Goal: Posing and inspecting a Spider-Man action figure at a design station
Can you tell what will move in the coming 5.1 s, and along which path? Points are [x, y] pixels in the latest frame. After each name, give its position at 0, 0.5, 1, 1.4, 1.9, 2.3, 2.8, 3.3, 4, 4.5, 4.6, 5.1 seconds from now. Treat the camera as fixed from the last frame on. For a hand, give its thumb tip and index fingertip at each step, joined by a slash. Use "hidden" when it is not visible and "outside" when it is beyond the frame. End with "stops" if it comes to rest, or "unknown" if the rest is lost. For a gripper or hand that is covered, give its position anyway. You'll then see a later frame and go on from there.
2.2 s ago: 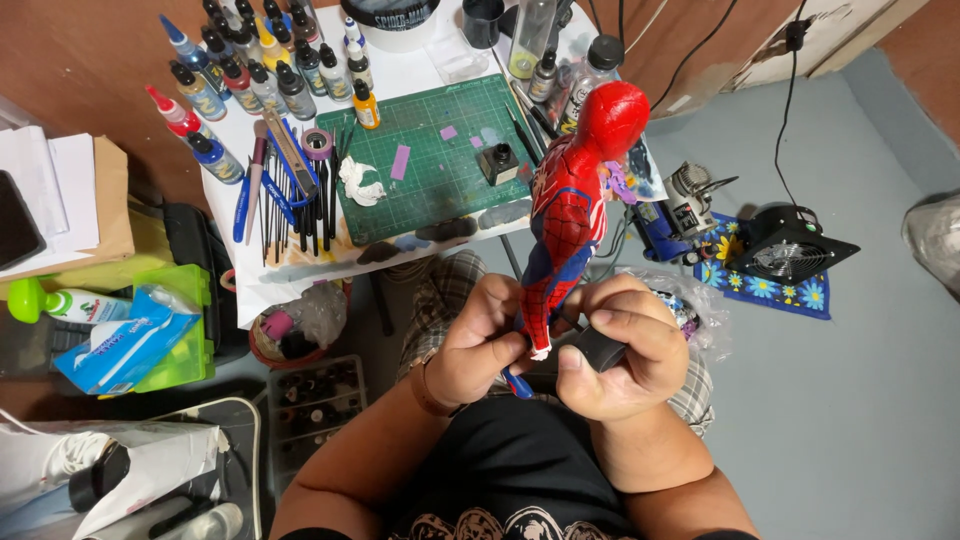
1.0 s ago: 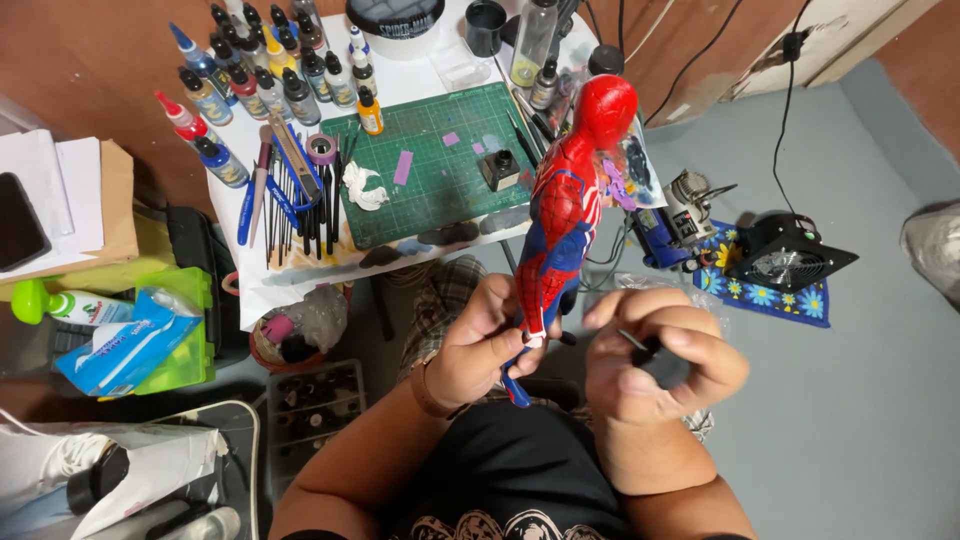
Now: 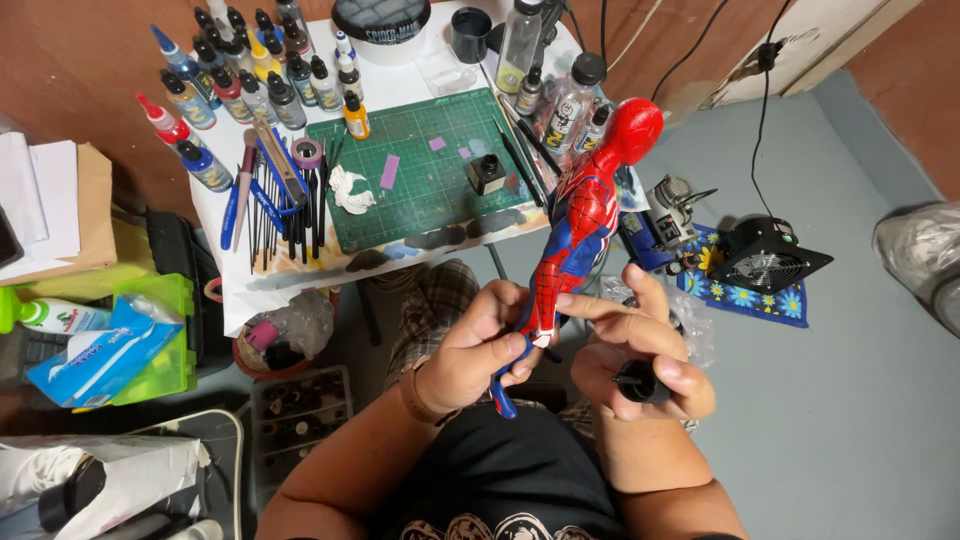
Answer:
red and blue Spider-Man figure: [571, 247] [574, 250] [563, 240] [457, 199] [486, 217] [549, 238] [554, 240] [558, 245] [502, 240] [461, 214] [450, 212] [367, 215]
black bottle cap with applicator brush: [638, 381] [632, 379] [720, 347] [585, 228] [630, 259] [628, 389] [607, 377] [626, 378] [662, 302] [706, 362] [711, 372] [715, 352]
left hand: [523, 339]/[517, 304] [522, 340]/[519, 306] [518, 335]/[513, 299] [458, 296]/[454, 261] [470, 304]/[463, 273] [503, 339]/[494, 300] [507, 339]/[502, 301] [511, 341]/[506, 304] [476, 322]/[493, 281] [470, 299]/[477, 278] [469, 297]/[479, 281] [403, 305]/[406, 295]
right hand: [620, 414]/[673, 373] [615, 413]/[661, 374] [730, 386]/[748, 335] [585, 229]/[590, 212] [635, 276]/[642, 240] [613, 430]/[647, 381] [593, 415]/[632, 363] [621, 419]/[645, 366] [672, 318]/[675, 291] [702, 359]/[705, 355] [711, 369]/[711, 367] [731, 352]/[721, 350]

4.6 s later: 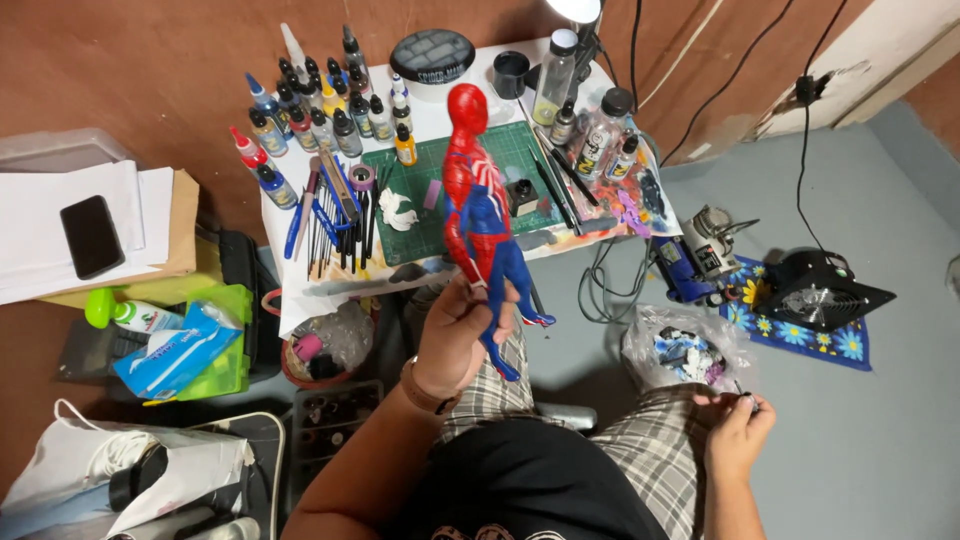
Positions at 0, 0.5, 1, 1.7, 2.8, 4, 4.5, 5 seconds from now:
red and blue Spider-Man figure: [480, 226] [407, 229] [382, 230] [395, 228] [396, 210] [445, 267] stops
black bottle cap with applicator brush: [749, 402] [755, 383] [592, 254] [555, 190] [550, 166] [528, 319] [524, 313] [518, 313]
left hand: [495, 304]/[505, 289] [435, 310]/[439, 302] [423, 320]/[427, 311] [425, 293]/[448, 295] [420, 276]/[447, 271] [516, 307]/[524, 294] [519, 315]/[526, 293] [518, 313]/[525, 286]
right hand: [749, 399]/[749, 397] [772, 383]/[761, 381] [586, 257]/[590, 240] [545, 197]/[556, 177] [540, 175]/[548, 152] [502, 320]/[533, 297] [499, 316]/[531, 293] [493, 314]/[524, 291]

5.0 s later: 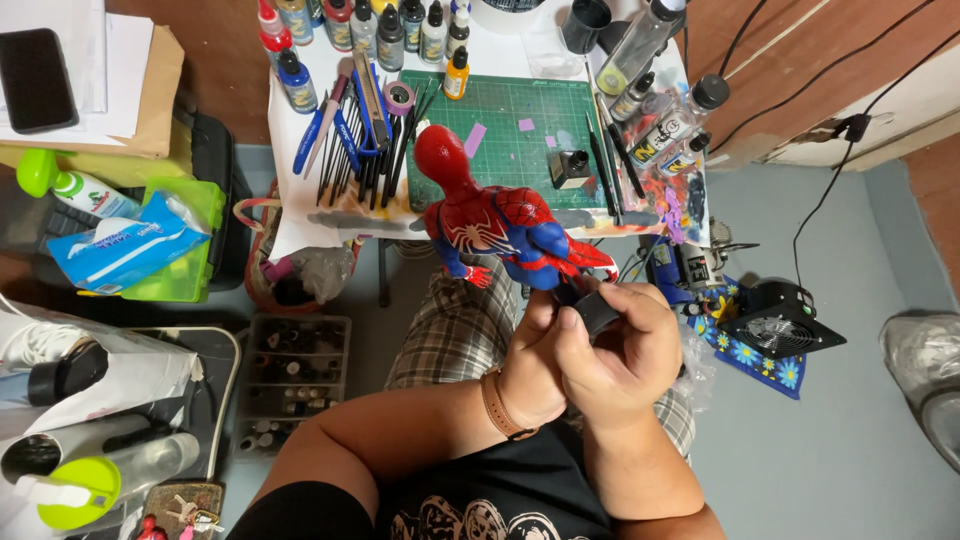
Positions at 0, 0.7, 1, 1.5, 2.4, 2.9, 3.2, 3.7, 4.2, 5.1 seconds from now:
left hand: [579, 307]/[591, 278] [577, 309]/[589, 284] [582, 307]/[594, 280] [583, 313]/[595, 286] [486, 271]/[494, 251] [586, 302]/[596, 271] [586, 305]/[596, 274] stops

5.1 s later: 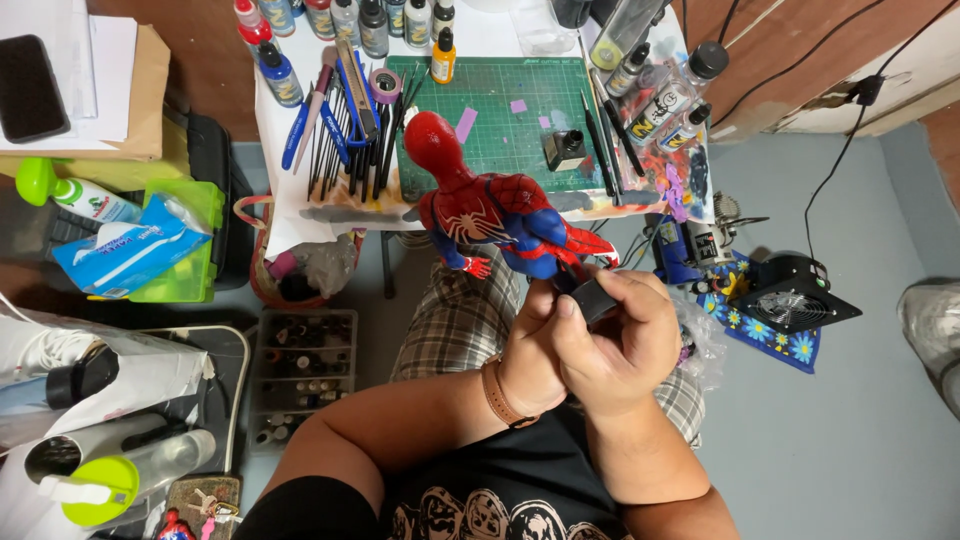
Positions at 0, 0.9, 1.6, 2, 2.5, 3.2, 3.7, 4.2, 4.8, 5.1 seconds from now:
left hand: [580, 297]/[589, 263] [576, 296]/[588, 268] [574, 301]/[589, 276] [578, 304]/[593, 282] stops

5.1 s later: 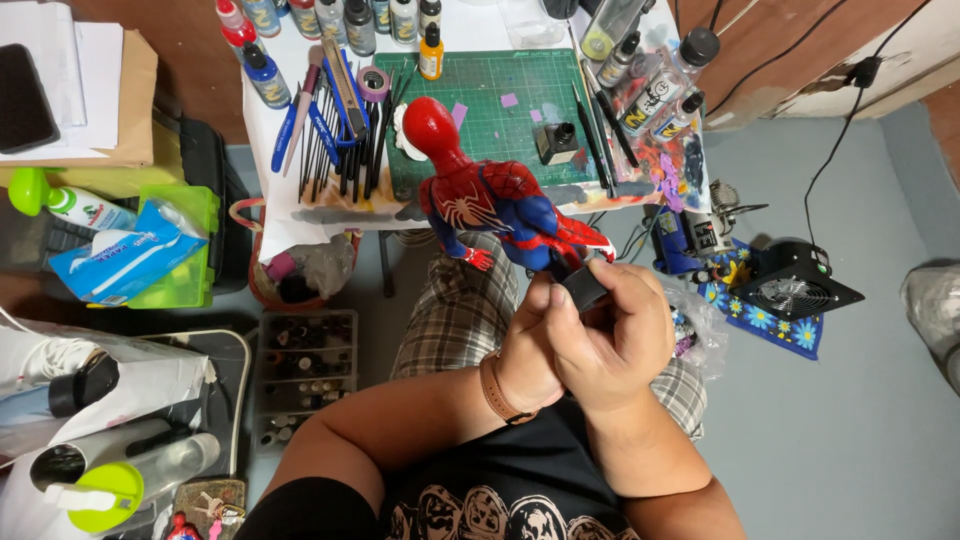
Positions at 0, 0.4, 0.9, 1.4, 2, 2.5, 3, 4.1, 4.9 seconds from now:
red and blue Spider-Man figure: [495, 212] [495, 212] [499, 212] [505, 219] [507, 223] stops
black bottle cap with applicator brush: [583, 287] [584, 287] [595, 299] [599, 302] [596, 299] [599, 301] stops
right hand: [557, 281]/[594, 263] [558, 281]/[595, 262] [565, 292]/[605, 272] [569, 295]/[611, 277] stops

